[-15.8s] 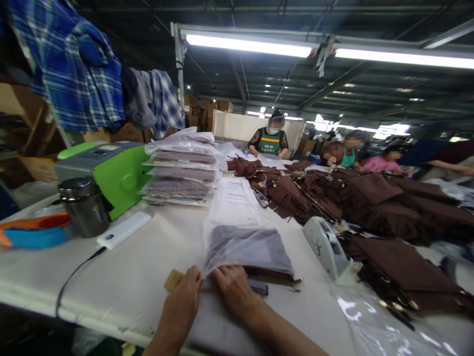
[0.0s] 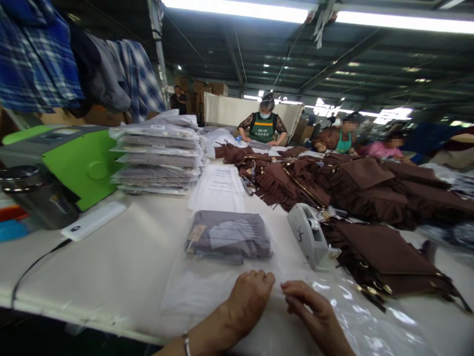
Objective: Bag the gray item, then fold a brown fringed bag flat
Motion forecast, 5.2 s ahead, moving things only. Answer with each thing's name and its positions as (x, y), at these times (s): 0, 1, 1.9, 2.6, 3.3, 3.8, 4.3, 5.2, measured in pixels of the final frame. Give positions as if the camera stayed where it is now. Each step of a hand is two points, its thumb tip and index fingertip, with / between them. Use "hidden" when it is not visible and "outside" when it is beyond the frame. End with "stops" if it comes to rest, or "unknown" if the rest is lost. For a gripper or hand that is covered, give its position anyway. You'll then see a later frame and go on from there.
left hand: (265, 290)/(271, 286) (182, 246)/(182, 259) (231, 267)/(239, 249) (230, 270)/(243, 252) (231, 275)/(244, 251) (232, 281)/(243, 251) (234, 283)/(243, 251) (220, 257)/(217, 251)
right hand: (290, 297)/(284, 296) (279, 249)/(278, 262) (272, 251)/(274, 256) (324, 229)/(324, 239) (336, 259)/(343, 272) (261, 248)/(261, 252) (246, 246)/(243, 241) (325, 234)/(325, 241)

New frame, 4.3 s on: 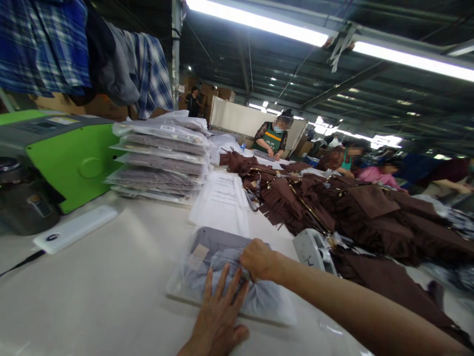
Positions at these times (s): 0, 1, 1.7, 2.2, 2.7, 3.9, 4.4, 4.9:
gray item in clear plastic bag: (230, 272) (233, 269) (234, 270) (234, 280) (232, 286) (235, 257) (222, 254) (204, 251)
left hand: (235, 321)/(250, 283) (224, 290)/(220, 280) (194, 282)/(196, 266) (193, 285)/(194, 267) (193, 287)/(196, 267) (196, 251)/(192, 247) unknown
right hand: (252, 274)/(249, 269) (344, 273)/(341, 279) (353, 313)/(362, 323) (262, 299)/(264, 300) (196, 269)/(198, 260) unknown

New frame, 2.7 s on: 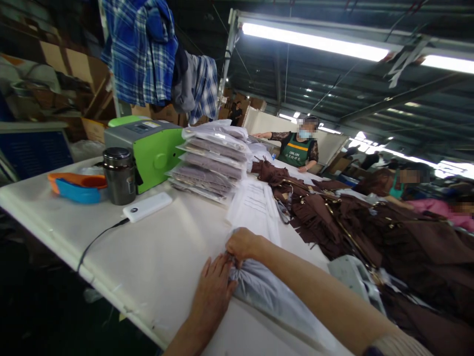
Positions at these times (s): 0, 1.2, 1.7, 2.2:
gray item in clear plastic bag: (267, 289) (268, 262) (259, 256) (248, 247)
left hand: (229, 279)/(232, 261) (234, 247)/(229, 243) unknown

